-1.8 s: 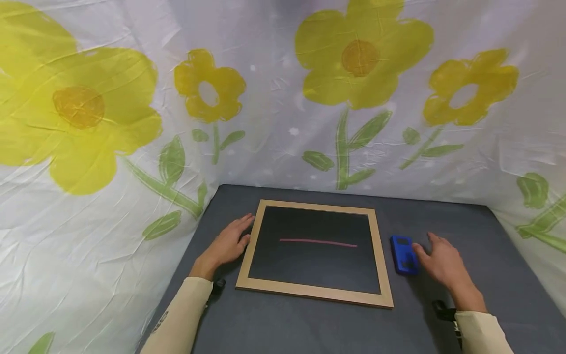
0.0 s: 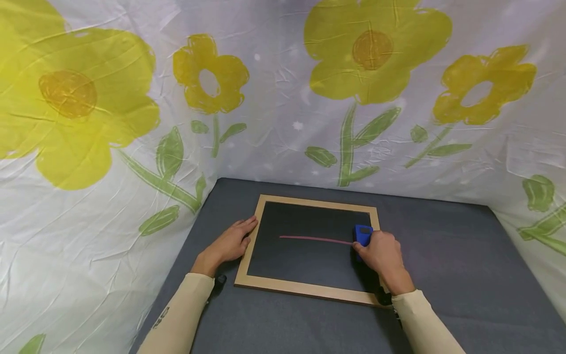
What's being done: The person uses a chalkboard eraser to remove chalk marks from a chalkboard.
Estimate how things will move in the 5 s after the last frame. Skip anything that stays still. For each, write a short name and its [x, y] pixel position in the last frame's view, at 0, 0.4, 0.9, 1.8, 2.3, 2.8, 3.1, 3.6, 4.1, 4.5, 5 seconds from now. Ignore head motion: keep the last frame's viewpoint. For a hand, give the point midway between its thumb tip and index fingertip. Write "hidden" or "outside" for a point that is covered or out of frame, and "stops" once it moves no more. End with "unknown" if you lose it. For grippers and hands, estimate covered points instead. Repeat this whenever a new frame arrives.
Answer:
blue chalkboard eraser: [364, 240] [358, 239] [326, 235] [276, 232] [272, 233] [275, 232] [286, 233] [310, 235] [336, 238] [355, 241] [364, 243]
right hand: [358, 242] [351, 242] [318, 237] [266, 231] [261, 232] [267, 232] [277, 233] [302, 233] [329, 236] [349, 239] [358, 241]

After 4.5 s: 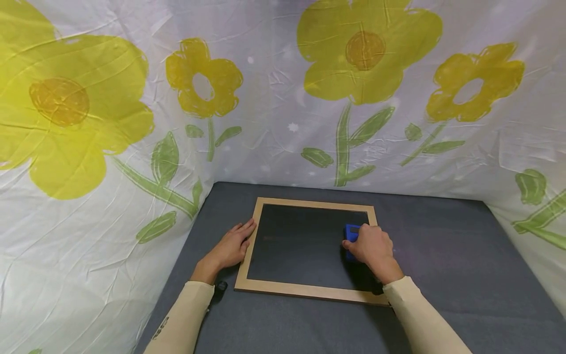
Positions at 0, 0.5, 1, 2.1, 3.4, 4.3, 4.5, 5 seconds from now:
blue chalkboard eraser: [354, 240] [362, 242] [362, 242] [316, 238] [277, 237] [273, 236] [276, 237] [305, 238]
right hand: [348, 239] [357, 240] [355, 240] [307, 236] [267, 237] [264, 236] [269, 235] [296, 235]

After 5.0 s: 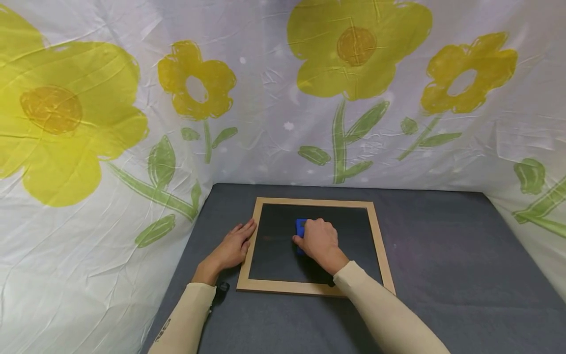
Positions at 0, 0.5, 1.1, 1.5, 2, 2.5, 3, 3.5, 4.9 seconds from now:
blue chalkboard eraser: [304, 236] [339, 236] [364, 238] [363, 239] [346, 238] [309, 237] [283, 237] [274, 236] [347, 236]
right hand: [296, 233] [332, 234] [358, 237] [357, 237] [338, 236] [301, 235] [274, 237] [266, 235] [339, 233]

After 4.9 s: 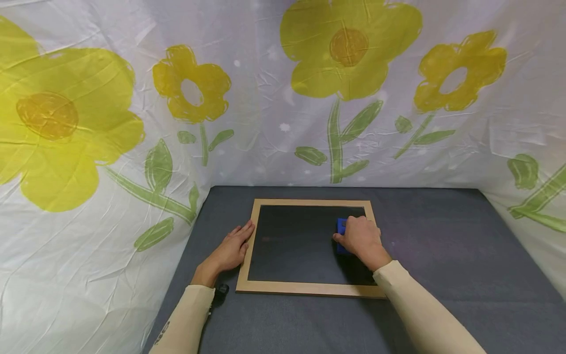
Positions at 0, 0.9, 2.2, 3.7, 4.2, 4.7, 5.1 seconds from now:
blue chalkboard eraser: [345, 235] [361, 237] [316, 236] [266, 239] [273, 239] [298, 239] [320, 238]
right hand: [337, 232] [354, 233] [306, 234] [257, 239] [265, 236] [289, 235] [311, 234]

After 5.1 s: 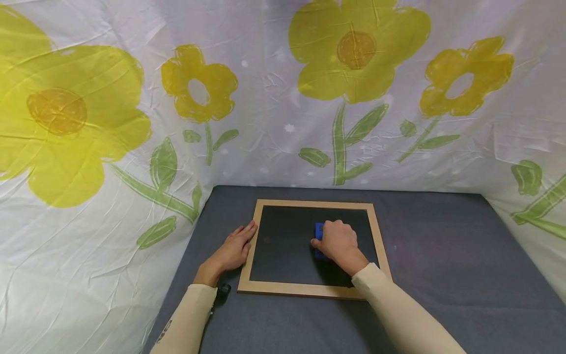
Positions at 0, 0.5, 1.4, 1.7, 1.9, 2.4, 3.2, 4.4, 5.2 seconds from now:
blue chalkboard eraser: [323, 240] [350, 241] [363, 243] [357, 242] [346, 241] [321, 240] [298, 239] [271, 240] [285, 241]
right hand: [314, 236] [342, 239] [356, 240] [348, 240] [337, 239] [311, 238] [288, 240] [262, 240] [276, 239]

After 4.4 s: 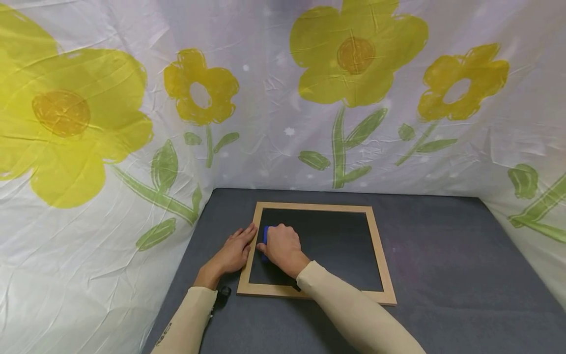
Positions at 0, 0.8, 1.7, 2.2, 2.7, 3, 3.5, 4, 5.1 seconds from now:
blue chalkboard eraser: [271, 242] [284, 243] [330, 244] [356, 247] [363, 247] [363, 247] [351, 245] [317, 242] [273, 236]
right hand: [261, 242] [276, 241] [322, 241] [350, 244] [358, 246] [357, 245] [343, 242] [308, 239] [268, 236]

